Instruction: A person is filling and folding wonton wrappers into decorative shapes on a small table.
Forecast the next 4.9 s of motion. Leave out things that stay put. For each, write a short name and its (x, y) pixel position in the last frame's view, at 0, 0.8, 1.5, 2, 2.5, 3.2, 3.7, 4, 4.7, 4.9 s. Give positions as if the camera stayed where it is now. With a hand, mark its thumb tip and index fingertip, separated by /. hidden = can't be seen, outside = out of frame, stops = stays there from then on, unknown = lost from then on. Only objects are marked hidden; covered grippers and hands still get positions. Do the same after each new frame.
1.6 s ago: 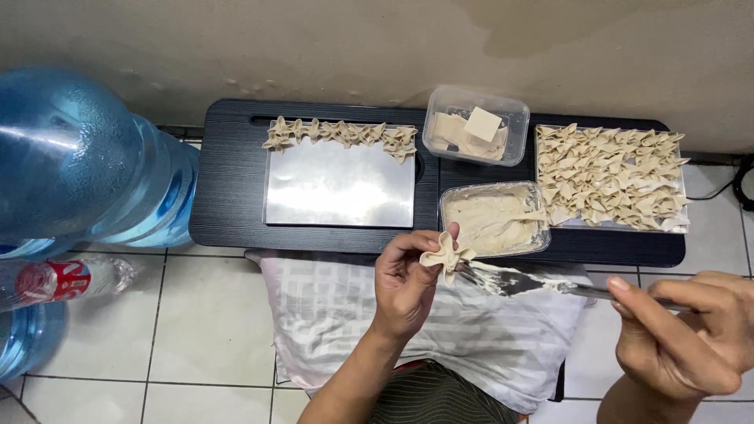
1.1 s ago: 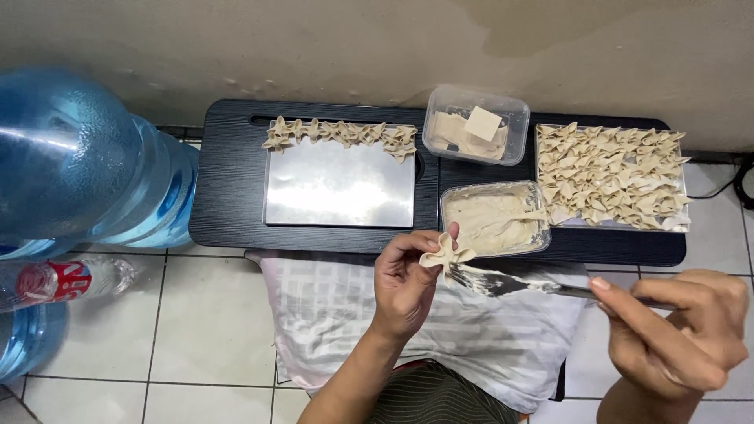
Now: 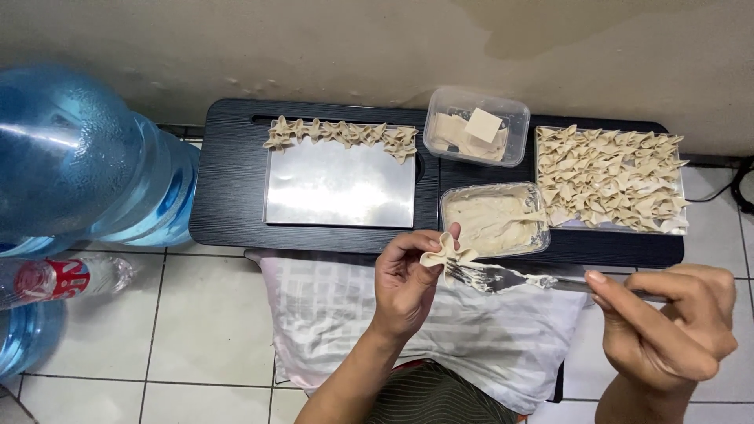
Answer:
metal fork: (556, 283) (561, 286) (566, 282) (569, 280) (579, 278) (575, 279) (559, 287) (555, 284) (566, 278) (576, 277)
left hand: (441, 266)/(434, 251) (438, 268)/(432, 252) (447, 274)/(439, 257) (446, 281)/(443, 258) (446, 280)/(444, 257) (446, 278)/(442, 258) (442, 276)/(441, 257) (447, 269)/(443, 256) (445, 270)/(448, 256) (440, 268)/(444, 254)
right hand: (598, 280)/(598, 280) (606, 284)/(608, 281) (619, 278)/(614, 282) (624, 278)/(616, 280) (629, 271)/(632, 278) (623, 275)/(624, 276) (611, 282)/(610, 285) (603, 278)/(606, 284) (628, 271)/(617, 276) (634, 271)/(628, 273)

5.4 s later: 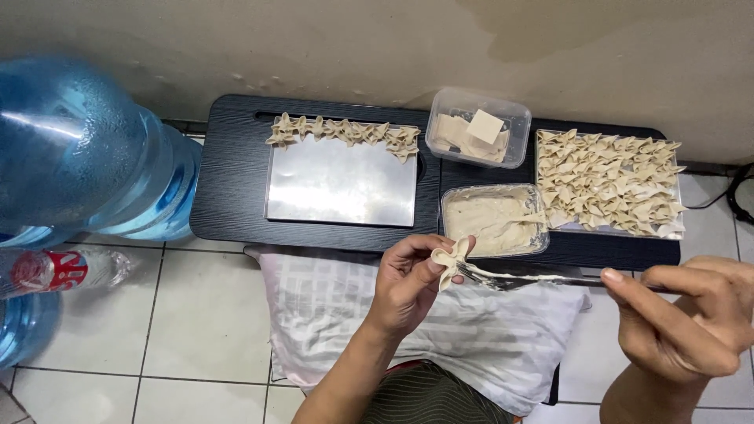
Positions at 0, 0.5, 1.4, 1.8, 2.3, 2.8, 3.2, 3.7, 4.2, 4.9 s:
metal fork: (562, 279) (572, 281) (572, 273) (562, 274) (571, 276) (561, 279) (555, 277) (563, 267) (572, 269) (569, 264)
right hand: (625, 272)/(614, 278) (633, 276)/(623, 279) (626, 264)/(626, 269) (620, 280)/(613, 273) (628, 274)/(622, 273) (624, 271)/(613, 277) (613, 269)/(608, 272) (615, 262)/(612, 262) (618, 254)/(622, 259) (607, 256)/(615, 255)

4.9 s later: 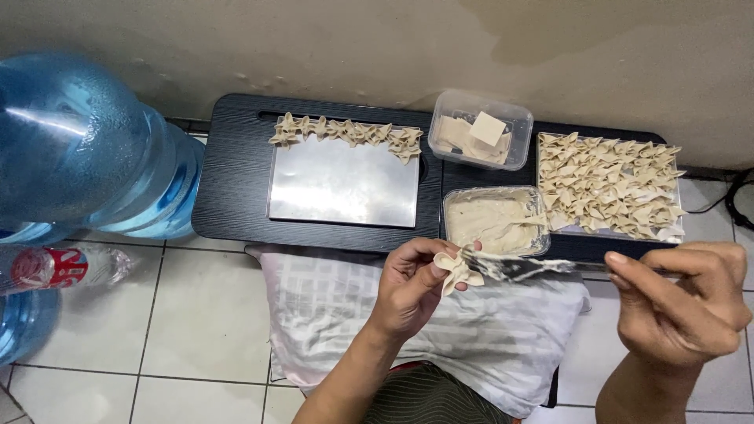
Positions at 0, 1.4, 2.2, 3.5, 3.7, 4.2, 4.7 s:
metal fork: (571, 266) (560, 240) (575, 236) stops
flower-shaped folded wonton: (456, 269) (456, 262) (466, 260) (468, 263) (466, 263) (450, 251) (433, 235)
left hand: (443, 271)/(449, 255) (451, 267)/(451, 251) (465, 259)/(462, 249) (469, 266)/(466, 255) (466, 266)/(463, 255) (442, 252)/(443, 242) (423, 231)/(429, 224)
right hand: (609, 259)/(617, 258) (583, 251)/(579, 239) (499, 271)/(520, 243) (474, 263)/(478, 255) (471, 262)/(475, 254) (493, 244)/(469, 213) (443, 221)/(435, 217)

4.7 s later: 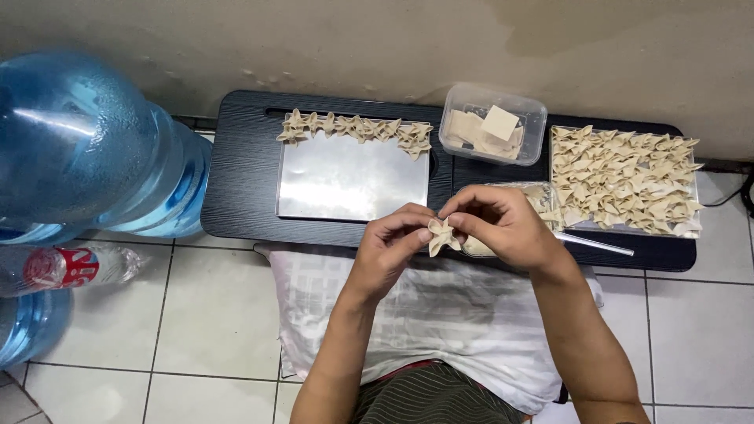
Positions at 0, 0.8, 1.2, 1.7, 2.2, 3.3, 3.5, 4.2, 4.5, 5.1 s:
flower-shaped folded wonton: (442, 234) (415, 138) (412, 131) (416, 129) stops
square wonton wrapper: (500, 122) (500, 122) (500, 122) (500, 122) (500, 122) (500, 122) (500, 122) (498, 120) (512, 136) (509, 223)
left hand: (433, 232)/(439, 225) (426, 241)/(437, 238) (413, 240)/(423, 237) (413, 239)/(423, 237) (420, 234)/(426, 240) (470, 238)/(470, 248) (469, 242)/(470, 254) (453, 244)/(454, 252) (459, 236)/(463, 241) (490, 220)/(501, 232)
right hand: (453, 221)/(445, 217) (416, 137)/(412, 136) (397, 130)/(394, 129) (400, 130)/(397, 123) (441, 189)/(441, 184) (540, 185)/(544, 176) (511, 151)/(513, 129) (512, 131)/(509, 129) (524, 139)/(518, 138) (541, 226)/(536, 212)

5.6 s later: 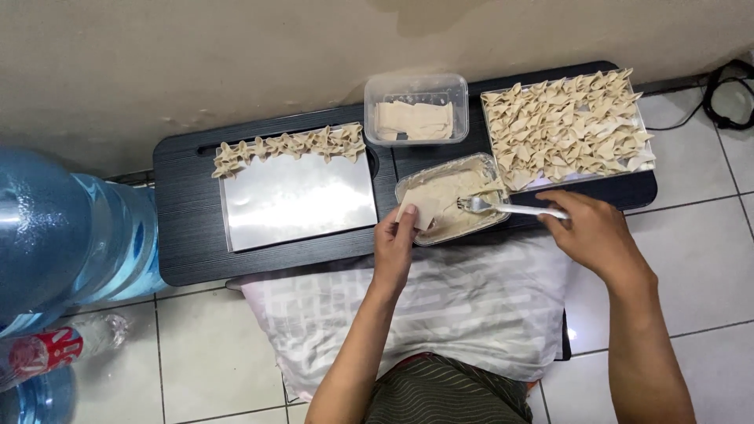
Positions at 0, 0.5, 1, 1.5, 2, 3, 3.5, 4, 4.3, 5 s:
metal fork: (514, 208) (511, 214) (522, 197) (526, 193) (518, 202) (512, 198) (519, 192) (527, 188) (537, 188) (512, 200)
right hand: (549, 222)/(542, 197) (518, 229)/(509, 216) (542, 206)/(536, 198) (542, 205)/(540, 200) (539, 214)/(535, 210) (530, 194)/(519, 201) (554, 184)/(537, 188) (568, 178)/(549, 183) (578, 183)/(560, 184) (539, 191)/(521, 195)

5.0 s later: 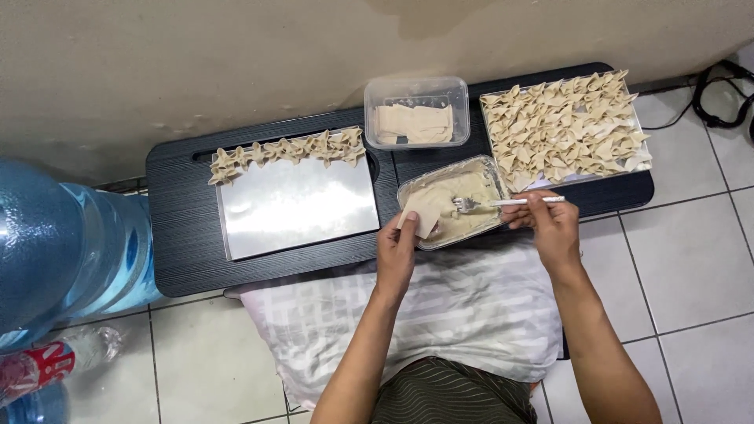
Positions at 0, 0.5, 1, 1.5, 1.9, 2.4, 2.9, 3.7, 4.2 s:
metal fork: (508, 203) (511, 199) (521, 193) (536, 188) (545, 186) (561, 181) (585, 175) (523, 205) (526, 214)
left hand: (415, 213)/(429, 214) (415, 213)/(429, 214) (412, 215)/(426, 216) (413, 213)/(428, 224) (418, 217)/(432, 215) (413, 214)/(433, 220) (416, 213)/(430, 233) stops
right hand: (534, 193)/(516, 197) (543, 192)/(527, 195) (562, 187)/(544, 189) (583, 183)/(563, 185) (591, 180)/(572, 181) (612, 177)/(594, 174) (647, 171)/(627, 171) (580, 197)/(557, 196) (579, 220)/(558, 213)

